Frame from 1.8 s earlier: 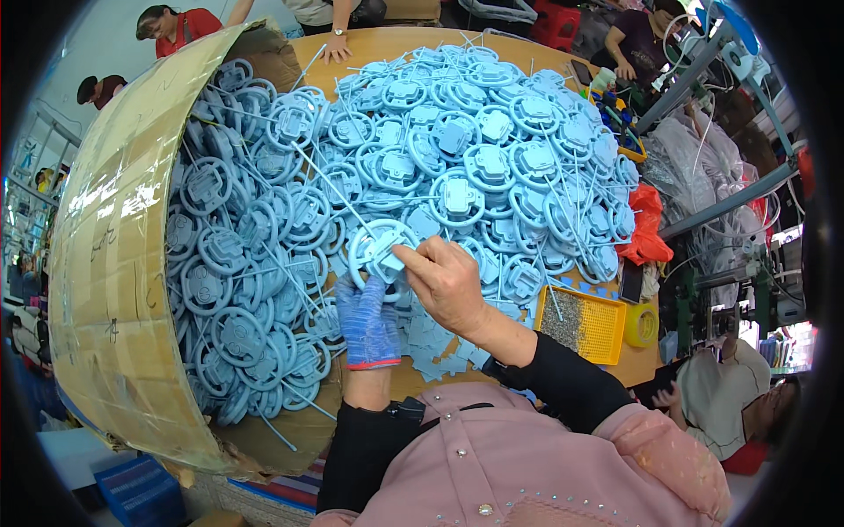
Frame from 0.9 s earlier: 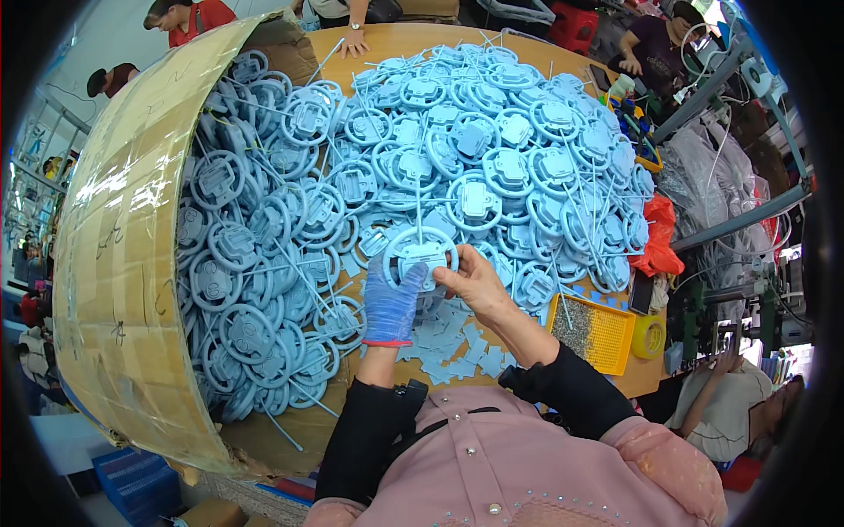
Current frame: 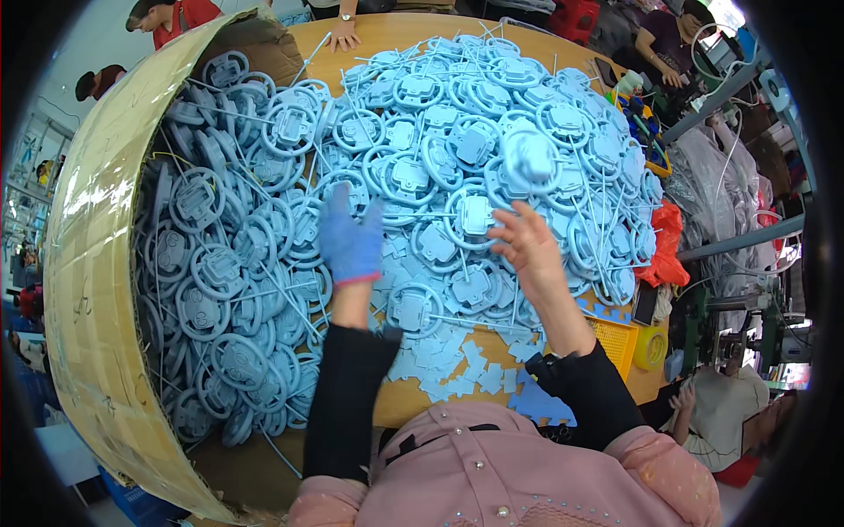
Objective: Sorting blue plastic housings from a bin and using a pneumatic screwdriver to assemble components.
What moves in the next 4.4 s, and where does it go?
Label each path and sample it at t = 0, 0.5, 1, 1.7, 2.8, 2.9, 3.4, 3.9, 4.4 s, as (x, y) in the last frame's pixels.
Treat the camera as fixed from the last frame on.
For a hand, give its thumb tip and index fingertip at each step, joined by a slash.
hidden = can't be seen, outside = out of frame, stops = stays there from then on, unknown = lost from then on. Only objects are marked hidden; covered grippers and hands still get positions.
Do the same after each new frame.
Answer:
blue ring housing with stem: (530, 158) (529, 135) (529, 135) (529, 135) (529, 135) (529, 135) (529, 135) (529, 135) hidden
blue ring housing with stem: hidden hidden hidden (332, 303) (411, 352) (412, 352) (419, 341) (461, 255) (527, 134)
blue ring housing with stem: hidden hidden hidden (337, 240) (337, 240) (337, 240) (337, 240) (337, 240) (351, 229)
small blue cover plate: (531, 159) (530, 132) (530, 132) (530, 132) (530, 132) (530, 132) (530, 132) (530, 132) hidden
small blue cover plate: hidden hidden hidden hidden (417, 361) (419, 361) (417, 348) (461, 259) (527, 133)
left hand: (376, 211)/(338, 188) (365, 218)/(335, 171) (398, 264)/(388, 238) (311, 305)/(316, 290) (396, 354)/(393, 328) (402, 356)/(396, 329) (423, 345)/(403, 316) (448, 267)/(427, 244) (349, 225)/(349, 233)
right hand: (508, 228)/(503, 211) (449, 349)/(442, 329) (466, 334)/(466, 331) (439, 366)/(427, 357) (432, 351)/(436, 339) (433, 350)/(439, 339) (431, 337)/(431, 327) (481, 255)/(483, 250) (406, 226)/(399, 204)

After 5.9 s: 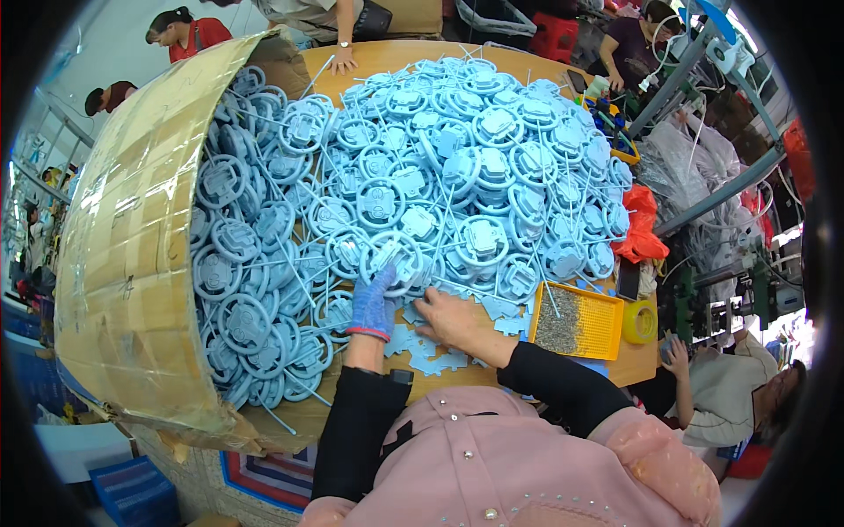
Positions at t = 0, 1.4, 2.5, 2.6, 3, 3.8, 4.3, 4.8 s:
blue ring housing with stem: (390, 262) (419, 304) (520, 126) stops
blue ring housing with stem: (348, 250) (348, 250) (350, 250) (356, 254) (375, 292) (368, 291) (348, 289) (376, 277)
small blue cover plate: hidden (421, 312) (522, 123) stops
small blue cover plate: hidden hidden hidden hidden hidden (378, 290) (354, 292) (383, 282)
left hand: (392, 268)/(386, 254) (420, 316)/(412, 293) (359, 260)/(339, 260) (361, 271)/(338, 267) (382, 304)/(365, 295) (376, 307)/(353, 297) (352, 304)/(330, 292) (390, 292)/(347, 268)
right hand: (423, 327)/(427, 308) (439, 302)/(435, 279) (429, 323)/(428, 307) (421, 319)/(418, 303) (430, 298)/(428, 291) (392, 308)/(390, 286) (385, 294)/(389, 263) (389, 278)/(383, 253)

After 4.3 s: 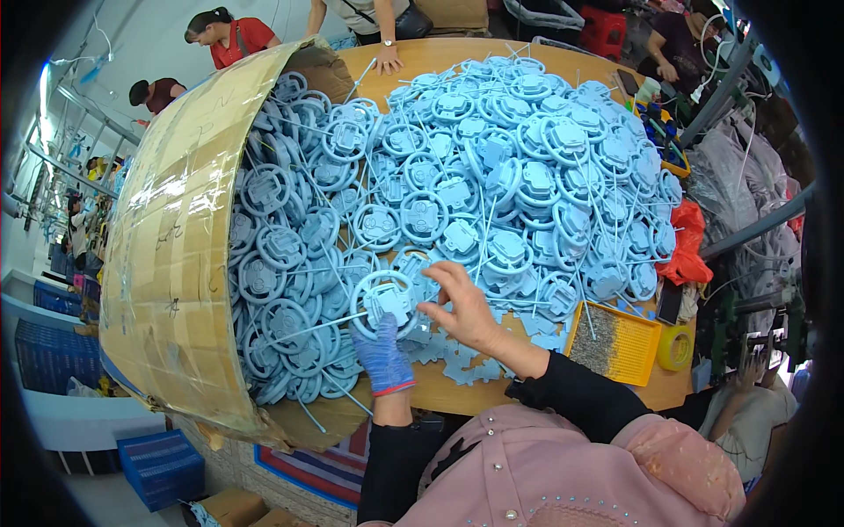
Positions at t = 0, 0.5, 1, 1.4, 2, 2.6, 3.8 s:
blue ring housing with stem: (385, 303) (412, 294) (441, 286) (505, 234) (567, 138) stops
blue ring housing with stem: (376, 225) (376, 225) (376, 225) (376, 225) (375, 217) (426, 340) (467, 325)
small blue cover plate: (392, 304) (419, 298) (444, 293) (507, 239) (569, 135) stops
small blue cover plate: hidden hidden hidden hidden hidden (498, 309) (482, 317)
left hand: (390, 315)/(370, 301) (425, 308)/(386, 281) (452, 302)/(411, 262) (451, 272)/(421, 245) (381, 231)/(383, 235) (409, 318)/(416, 312) (451, 305)/(455, 290)
right hand: (421, 310)/(427, 279) (425, 295)/(422, 267) (454, 288)/(449, 278) (514, 241)/(509, 231) (482, 327)/(473, 309) (493, 298)/(488, 289) (479, 294)/(480, 307)

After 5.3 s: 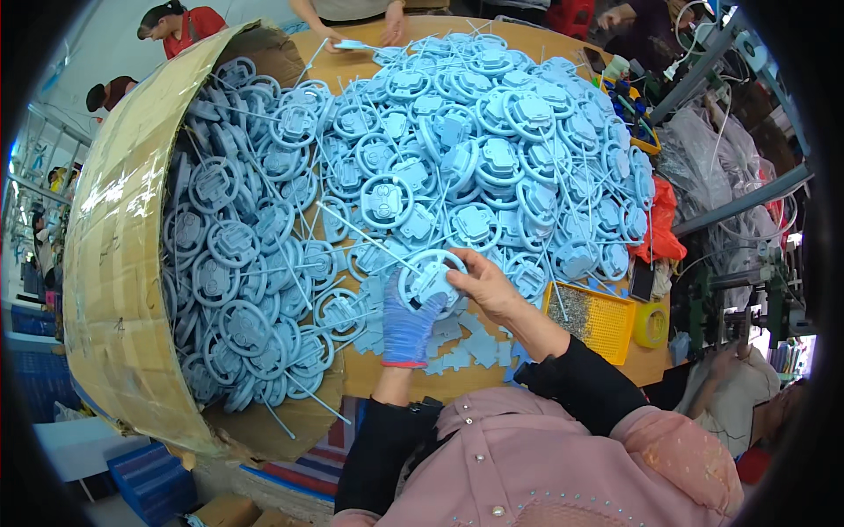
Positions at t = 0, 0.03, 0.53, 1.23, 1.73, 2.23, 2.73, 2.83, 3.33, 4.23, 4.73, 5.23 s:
blue ring housing with stem: (433, 282) (433, 283) (482, 185) hidden hidden hidden hidden hidden hidden hidden hidden hidden
blue ring housing with stem: (371, 260) (371, 260) (371, 260) (368, 252) (365, 246) (300, 238) (365, 273) (378, 273) (391, 285) (426, 260) (516, 155) (516, 155)
small blue cover plate: (437, 287) (437, 289) (486, 190) hidden hidden hidden hidden hidden hidden hidden hidden hidden
small blue cover plate: hidden hidden hidden hidden hidden hidden (406, 280) (404, 281) (399, 293) (426, 267) (518, 152) (518, 152)
left hand: (445, 290)/(416, 268) (444, 291)/(415, 270) (421, 271)/(386, 251) (385, 258)/(367, 236) (378, 258)/(358, 242) (308, 240)/(294, 243) (330, 280)/(345, 260) (346, 286)/(359, 264) (384, 294)/(377, 269) (420, 269)/(398, 247) (366, 169)/(347, 170) (431, 259)/(419, 239)
right hand: (443, 272)/(440, 256) (443, 274)/(440, 258) (507, 207)/(500, 196) (447, 304)/(441, 287) (428, 288)/(427, 275) (432, 301)/(434, 293) (421, 293)/(424, 276) (416, 294)/(419, 276) (421, 302)/(420, 288) (441, 268)/(448, 253) (484, 240)/(480, 227) (437, 235)/(428, 224)

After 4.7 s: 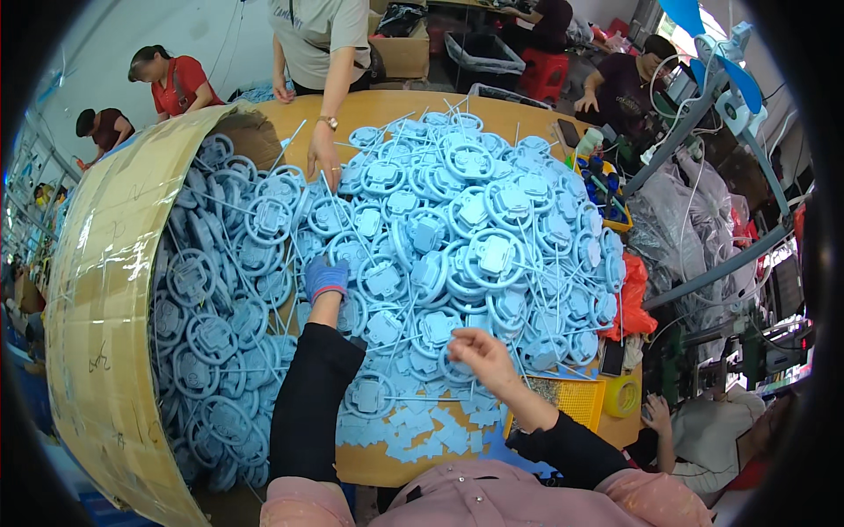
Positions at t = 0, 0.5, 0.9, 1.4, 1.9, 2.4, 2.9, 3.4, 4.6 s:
blue ring housing with stem: hidden (401, 324) (382, 403) (374, 408) (405, 411) (400, 388) (494, 247) (497, 274) (497, 274)
small blue cover plate: hidden hidden hidden hidden hidden (402, 392) (495, 248) (499, 272) (499, 272)
left hand: (345, 262)/(326, 259) (408, 366)/(397, 350) (376, 415)/(370, 395) (369, 424)/(358, 404) (391, 417)/(400, 400) (396, 406)/(384, 386) (358, 296)/(334, 291) (334, 273)/(310, 276) (360, 358)/(349, 350)
right hand: (459, 344)/(455, 330) (414, 344)/(406, 329) (427, 424)/(423, 409) (447, 429)/(447, 418) (404, 430)/(396, 413) (410, 404)/(411, 381) (486, 293)/(483, 278) (435, 394)/(425, 377) (431, 416)/(430, 411)

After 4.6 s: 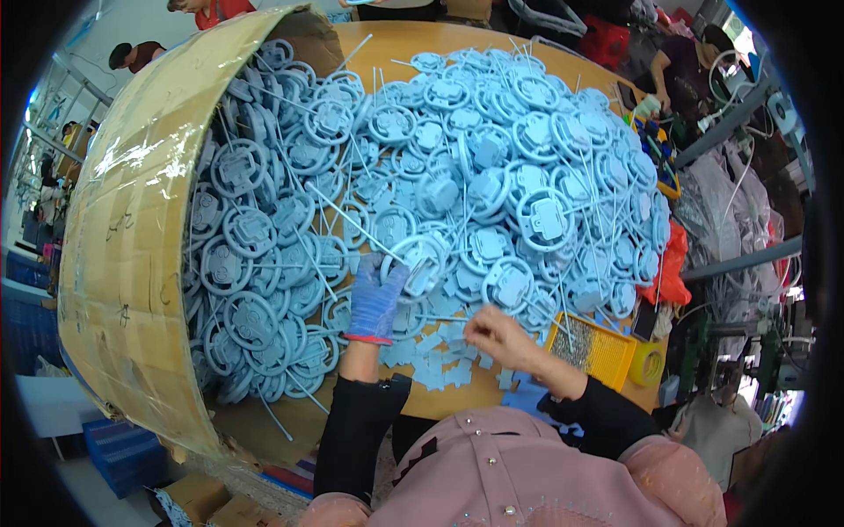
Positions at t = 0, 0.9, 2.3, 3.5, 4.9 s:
blue ring housing with stem: (414, 267) (436, 326) (449, 233) hidden hidden
blue ring housing with stem: hidden hidden hidden (361, 305) (410, 311)
small blue cover plate: hidden (440, 333) (449, 235) hidden hidden
left hand: (409, 265)/(398, 257) (437, 337)/(428, 304) (425, 320)/(388, 287) (376, 313)/(350, 298) (420, 321)/(400, 303)
right hand: (472, 339)/(471, 333) (448, 328)/(443, 297) (469, 257)/(470, 246) (444, 335)/(440, 328) (431, 319)/(434, 321)

